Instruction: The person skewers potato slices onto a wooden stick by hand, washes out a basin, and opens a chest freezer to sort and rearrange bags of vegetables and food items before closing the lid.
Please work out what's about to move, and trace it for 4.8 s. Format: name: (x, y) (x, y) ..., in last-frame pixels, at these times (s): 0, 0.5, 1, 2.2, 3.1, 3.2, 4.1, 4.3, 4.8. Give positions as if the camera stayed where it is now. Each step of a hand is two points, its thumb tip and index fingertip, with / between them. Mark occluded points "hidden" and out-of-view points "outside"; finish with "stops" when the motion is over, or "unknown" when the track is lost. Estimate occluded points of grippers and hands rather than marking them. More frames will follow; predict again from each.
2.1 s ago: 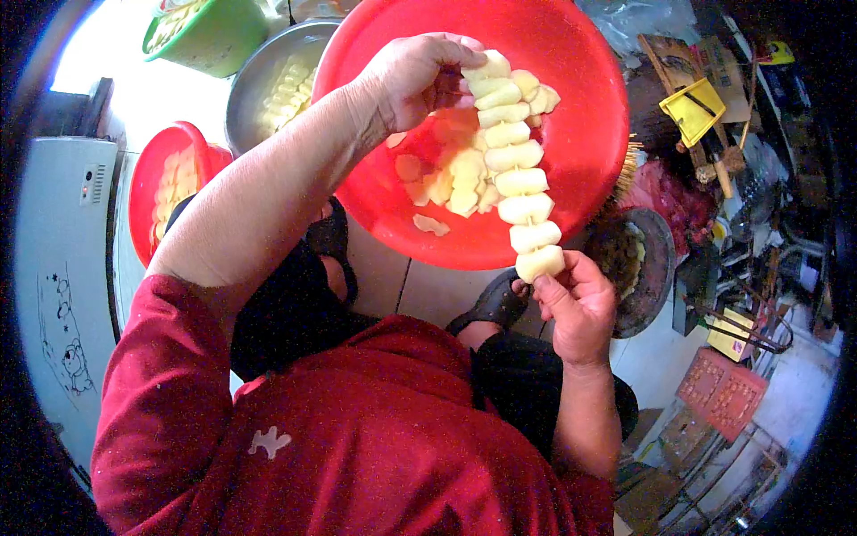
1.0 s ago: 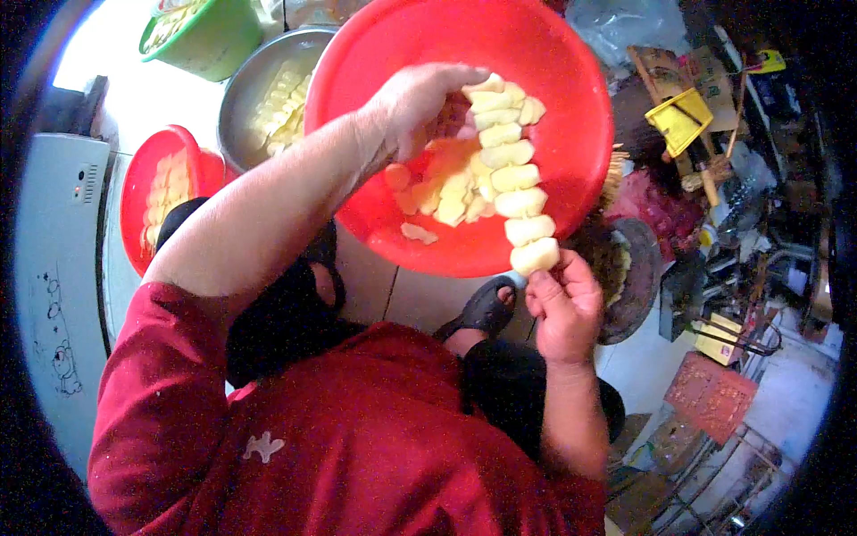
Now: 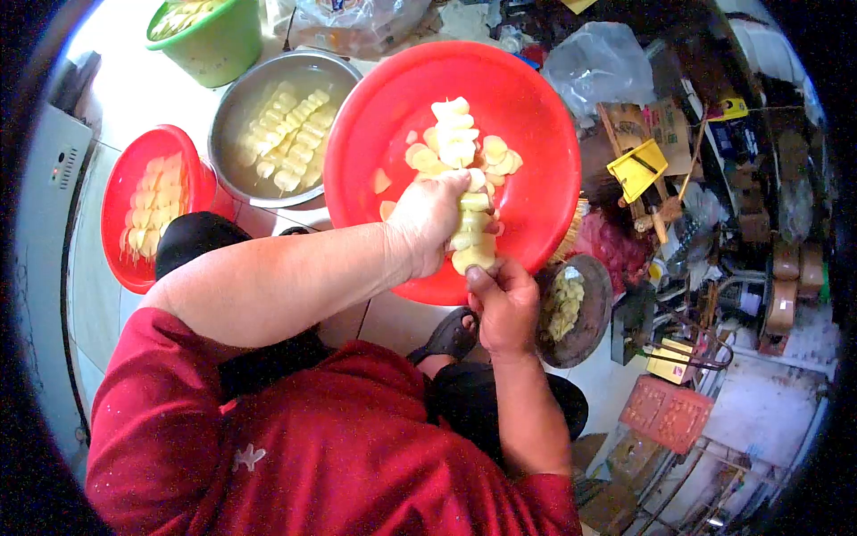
wooden skewer of potato slices: (467, 186) (473, 182) (451, 198) (464, 216) (500, 212) (498, 215) (486, 230) (481, 231) (475, 231)
left hand: (468, 177)/(485, 190) (476, 174)/(491, 195) (427, 100)/(443, 111) (474, 163)/(476, 159) (454, 181)/(457, 169) (422, 195)/(432, 184) (402, 284)/(419, 258) (397, 257)/(407, 248) (407, 261)/(414, 246)
right hand: (471, 268)/(475, 267) (476, 264)/(478, 252) (474, 280)/(472, 266) (477, 287)/(475, 266) (504, 274)/(502, 261) (505, 274)/(503, 261) (501, 287)/(496, 275) (498, 286)/(492, 276) (494, 285)/(488, 275)

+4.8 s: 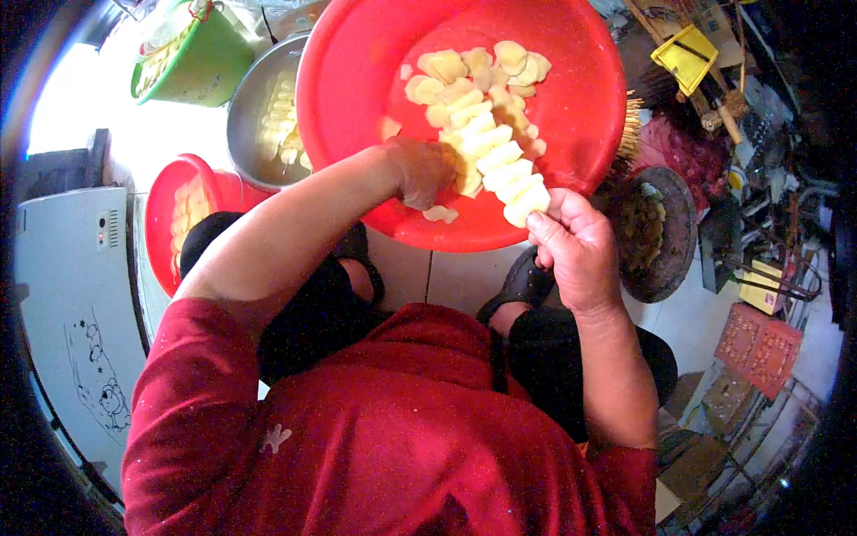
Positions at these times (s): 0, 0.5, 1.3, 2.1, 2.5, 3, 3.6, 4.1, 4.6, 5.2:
wooden skewer of potato slices: (494, 151) (493, 157) (486, 141) (485, 140) (487, 141) (492, 131) (484, 129) (479, 130) (497, 125) (494, 124)
single potato slice: hidden (407, 204) (413, 42) (428, 53) (439, 63) (448, 53) (436, 57) (431, 56) (455, 50) (450, 50)
left hand: (443, 207)/(450, 189) (397, 211)/(422, 200) (406, 28)/(413, 27) (408, 36)/(424, 40) (429, 54)/(444, 66) (460, 67)/(455, 53) (465, 67)/(463, 61) (472, 71)/(479, 66) (474, 89)/(476, 82) (489, 98)/(488, 80)
right hand: (533, 215)/(525, 203) (534, 219)/(526, 207) (539, 223)/(531, 213) (532, 232)/(528, 216) (529, 233)/(526, 217) (528, 225)/(527, 211) (528, 223)/(528, 207) (521, 225)/(520, 211) (535, 218)/(533, 202) (533, 219)/(531, 207)

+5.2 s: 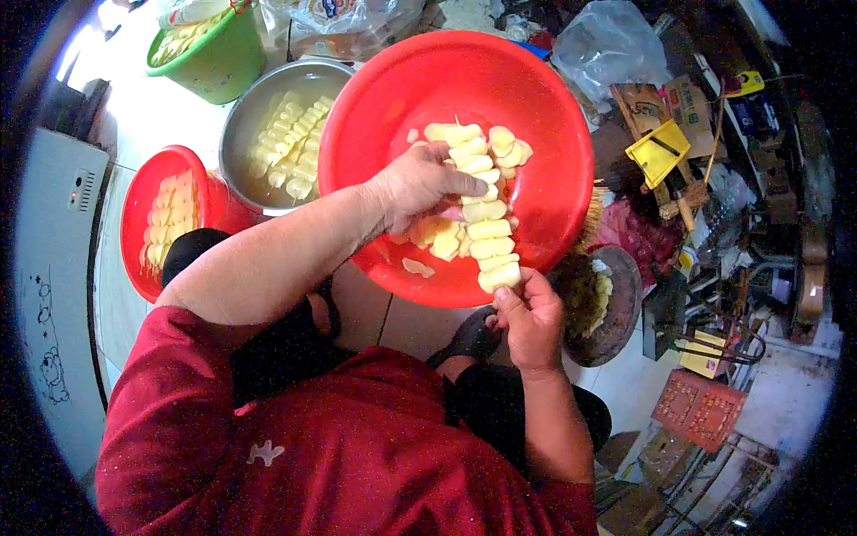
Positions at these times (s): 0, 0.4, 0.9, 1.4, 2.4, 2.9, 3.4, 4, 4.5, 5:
wooden skewer of potato slices: (483, 206) (472, 207) (469, 204) (475, 207) (484, 235) (477, 239) (194, 119) (180, 155) (275, 134) (291, 146)
single potato slice: (463, 134) (450, 134) (449, 131) (449, 131) (449, 129) (435, 128) (164, 22) (184, 93) hidden hidden
left hand: (485, 185)/(486, 166) (491, 194)/(494, 176) (476, 158)/(483, 157) (477, 198)/(486, 194) (486, 207)/(494, 186) (475, 175)/(484, 173) (198, 95)/(212, 63) (186, 143)/(195, 126) (268, 136)/(260, 119) (312, 149)/(303, 123)
right hand: (499, 289)/(499, 278) (490, 290)/(491, 279) (488, 291)/(488, 275) (491, 288)/(490, 273) (490, 312)/(491, 293) (483, 316)/(483, 298) (443, 300)/(438, 267) (409, 295)/(409, 272) (407, 288)/(410, 266) (398, 264)/(408, 254)

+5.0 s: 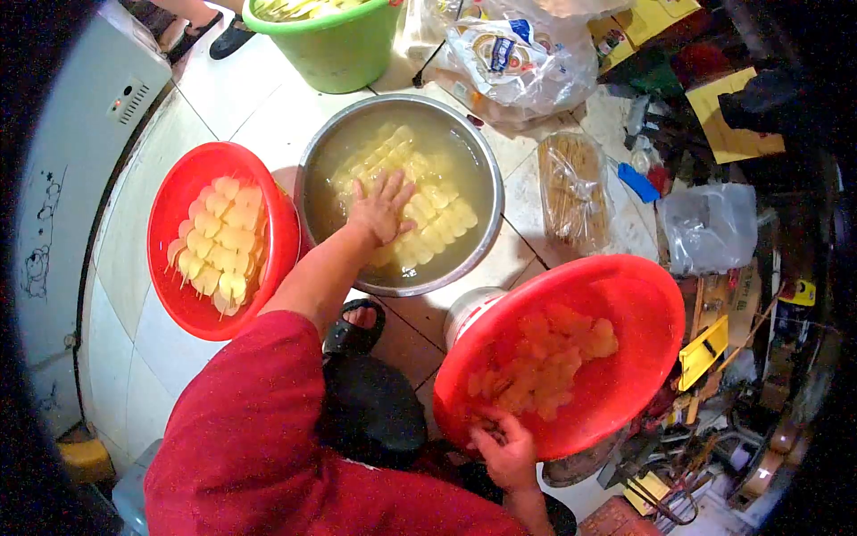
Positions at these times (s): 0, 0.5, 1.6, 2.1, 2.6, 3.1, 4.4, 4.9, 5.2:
large red plastic basin: (558, 356) (559, 357) (577, 381) (584, 413) (651, 490) (665, 529) (667, 516) (676, 508) (673, 502)
pile of loose potato slices: (545, 359) (545, 359) (539, 358) (517, 393) (585, 448) (626, 486) (581, 434) stops
left hand: (411, 223)/(411, 185) (416, 232)/(412, 193) (521, 395)/(536, 361) (550, 449)/(580, 423) outside outside outside (673, 534)/(679, 535) (671, 533)/(681, 534)
right hand: (473, 432)/(479, 414) (478, 435)/(485, 418) (534, 318)/(559, 294) (569, 413)/(588, 407) (624, 501)/(644, 494) (649, 519)/(678, 505) (650, 474)/(664, 472) (655, 495)/(661, 497) (662, 488)/(666, 490)

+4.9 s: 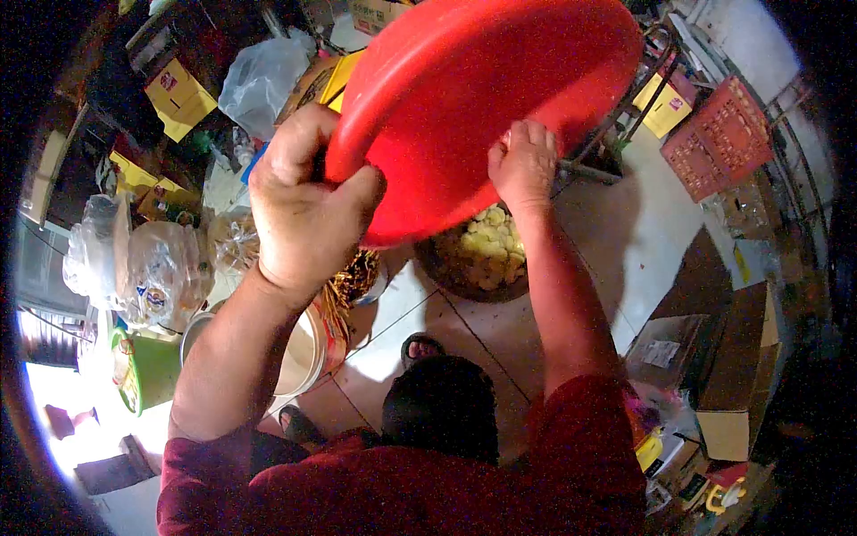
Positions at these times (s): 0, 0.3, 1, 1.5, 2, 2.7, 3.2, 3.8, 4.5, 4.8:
large red plastic basin: (479, 107) (459, 122) (475, 130) (452, 133) (469, 140) (442, 149) (413, 140) (117, 315) (169, 386) (170, 387)
left hand: (361, 169)/(352, 148) (349, 182)/(333, 155) (360, 204)/(344, 179) (341, 201)/(325, 181) (358, 210)/(344, 190) (349, 206)/(338, 189) (322, 213)/(311, 195) (99, 368)/(91, 361) (161, 407)/(157, 405) unknown
right hand: (499, 145)/(508, 130) (460, 144)/(477, 130) (404, 133)/(415, 79) (452, 185)/(455, 168) (402, 233)/(404, 208) (486, 235)/(486, 224) (491, 235)/(492, 225) (458, 299)/(458, 291) (466, 324)/(466, 318) (445, 313)/(445, 314)

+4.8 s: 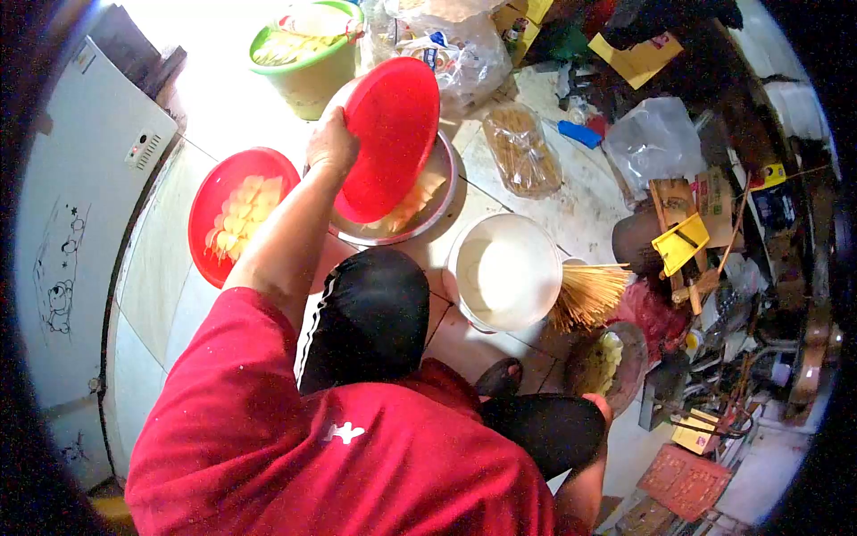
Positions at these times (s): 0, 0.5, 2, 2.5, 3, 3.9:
large red plastic basin: (384, 142) (376, 142) (489, 178) (556, 320) (545, 319) (528, 316)
right hand: (587, 400)/(582, 398) (585, 413)/(584, 410) (630, 391)/(631, 386) (563, 334)/(571, 334) (570, 255)/(572, 251) (590, 303)/(589, 310)

